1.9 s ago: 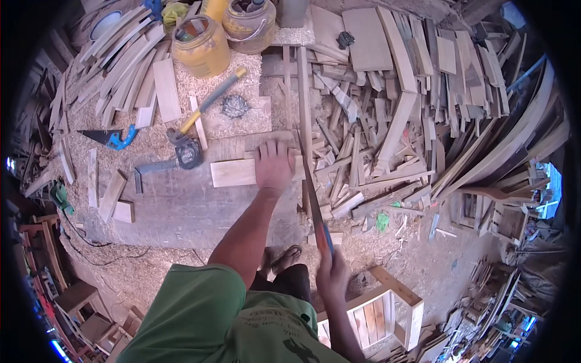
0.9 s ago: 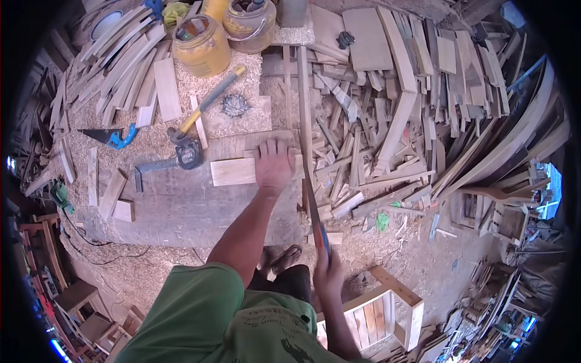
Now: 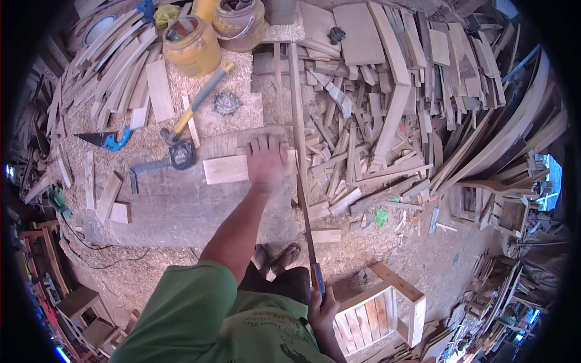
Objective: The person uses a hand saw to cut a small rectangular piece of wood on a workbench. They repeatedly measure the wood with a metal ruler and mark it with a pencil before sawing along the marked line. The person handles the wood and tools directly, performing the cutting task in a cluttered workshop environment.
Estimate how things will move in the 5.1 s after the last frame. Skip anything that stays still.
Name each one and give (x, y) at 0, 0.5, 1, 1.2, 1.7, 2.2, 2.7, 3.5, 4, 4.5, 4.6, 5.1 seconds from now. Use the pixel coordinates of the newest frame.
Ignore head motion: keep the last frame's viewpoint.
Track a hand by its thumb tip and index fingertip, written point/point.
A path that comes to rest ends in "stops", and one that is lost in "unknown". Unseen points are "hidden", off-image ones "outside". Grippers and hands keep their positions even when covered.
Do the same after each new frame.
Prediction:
hand saw with orange and black handle: (310, 243) (310, 241) (308, 243) (300, 158) (297, 164) (294, 160) (294, 168) (313, 228) (317, 228) (317, 232) (309, 195) (307, 195)
right hand: (316, 276)/(317, 270) (315, 275)/(315, 274) (311, 275)/(313, 266) (300, 201)/(304, 197) (295, 211)/(304, 201) (295, 204)/(300, 198) (296, 212)/(302, 208) (319, 269)/(320, 268) (326, 266)/(324, 271) (326, 266)/(324, 273) (318, 229)/(318, 239) (310, 240)/(312, 239)

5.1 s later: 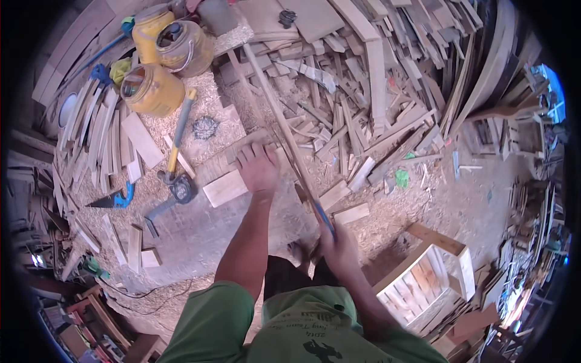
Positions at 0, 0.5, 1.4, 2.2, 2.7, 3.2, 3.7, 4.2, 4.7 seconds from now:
hand saw with orange and black handle: (307, 188) (317, 197) (325, 233) (287, 174) (315, 219) (285, 195) (239, 174) (235, 176) (236, 180)
long light wooden plank: (241, 181) (242, 178) (241, 180) (245, 175) (248, 176) (233, 221) (207, 238) (216, 238) (216, 238)
left hand: (267, 146)/(258, 147) (266, 146)/(257, 148) (267, 146)/(256, 147) (271, 147)/(262, 146) (275, 148)/(261, 142) (254, 211)/(229, 194) (188, 244)/(188, 260) (152, 261)/(135, 264) (146, 251)/(132, 240)
right hand: (323, 232)/(327, 229) (320, 239)/(325, 232) (336, 264)/(340, 258) (315, 206)/(323, 212) (345, 250)/(351, 239) (315, 232)/(321, 210) (267, 220)/(255, 198) (267, 235)/(264, 213) (263, 251)/(268, 238)

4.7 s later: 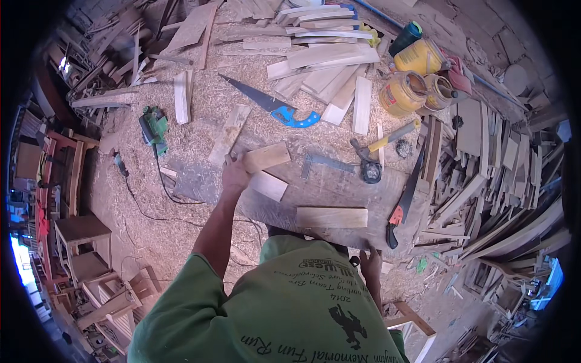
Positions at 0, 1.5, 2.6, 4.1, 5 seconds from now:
short tan wooden piece: (264, 158) (320, 218) (320, 215) (279, 154) (270, 137)
short pale wooden piece: (264, 184) (264, 184) (264, 184) (264, 184) (325, 215)
left hand: (250, 174)/(245, 152) (292, 223)/(291, 208) (291, 213)/(290, 207) (248, 157)/(242, 152) (311, 222)/(296, 202)
right hand: (362, 251)/(369, 244) (349, 226)/(351, 219) (343, 222)/(344, 211) (355, 225)/(350, 221) (346, 223)/(350, 214)

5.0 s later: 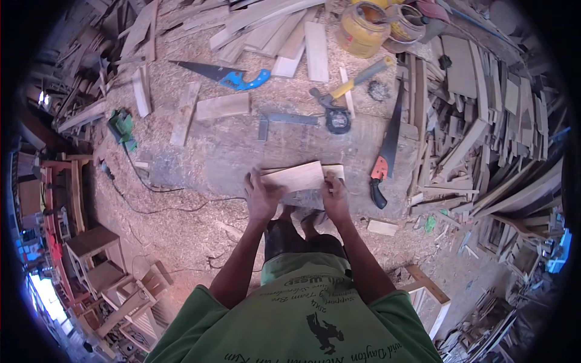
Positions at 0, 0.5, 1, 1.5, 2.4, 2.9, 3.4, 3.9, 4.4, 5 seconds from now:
short pale wooden piece: (292, 178) (291, 180) (291, 179) (289, 178) (290, 177) (284, 176) (287, 178) (292, 178) (272, 156) (228, 146)
yellow pencil: hidden hidden hidden hidden hidden hidden (360, 191) (322, 177) (338, 204) (355, 236)
left hand: (280, 188)/(261, 168) (263, 184)/(263, 174) (265, 178)/(261, 175) (272, 178)/(264, 176) (277, 179)/(255, 169) (275, 176)/(244, 160) (276, 179)/(252, 168) (279, 180)/(256, 167) (270, 173)/(261, 147) (264, 121)/(251, 111)
right hand: (322, 184)/(325, 173) (322, 182)/(324, 177) (319, 182)/(324, 178) (315, 182)/(321, 179) (325, 179)/(328, 174) (501, 351)/(508, 340) (363, 199)/(362, 191) (326, 192)/(323, 181) (342, 229)/(344, 223) (358, 242)/(358, 235)

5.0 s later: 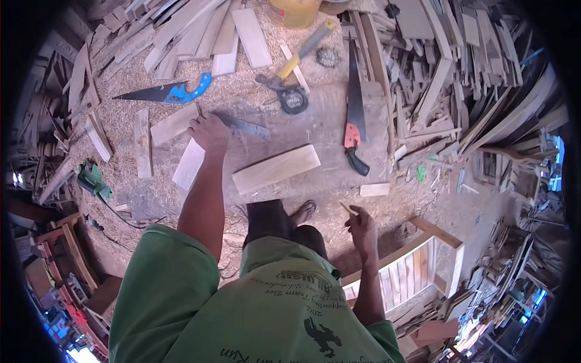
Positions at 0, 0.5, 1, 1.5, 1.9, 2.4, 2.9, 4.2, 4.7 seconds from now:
hand saw with orange and black handle: (355, 113) (355, 113) (355, 113) (355, 113) (355, 113) (355, 113) (355, 113) (422, 146) (418, 143)
long light wooden plank: (277, 169) (277, 169) (277, 169) (277, 169) (277, 169) (274, 167) (278, 167) (368, 115) (369, 111)
metal try square ruler: (240, 124) (289, 162) (293, 169) (293, 169) (294, 170) (236, 120) stops
yellow pencil: (348, 210) (346, 227) (328, 196) (306, 156) (316, 192) hidden hidden hidden hidden
left hand: (222, 123)/(207, 118) (268, 153)/(269, 137) (279, 156)/(275, 141) (280, 156)/(277, 142) (280, 156)/(278, 141) (273, 161)/(264, 143) (276, 162)/(266, 144) (374, 107)/(365, 87) (380, 99)/(366, 88)
right hand: (352, 215)/(351, 207) (353, 233)/(350, 226) (334, 204)/(332, 192) (312, 169)/(309, 156) (324, 197)/(319, 186) (485, 353)/(465, 349) (492, 295)/(514, 266) (419, 185)/(424, 171) (418, 179)/(419, 168)

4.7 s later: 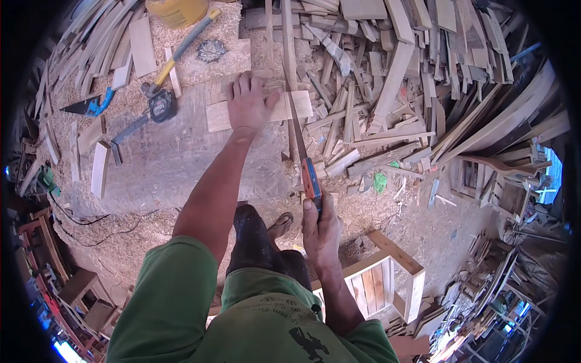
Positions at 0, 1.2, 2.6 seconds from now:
hand saw with orange and black handle: (302, 150) (300, 151) (291, 104)
right hand: (306, 202)/(316, 185) (315, 200)/(314, 196) (298, 135)/(300, 142)

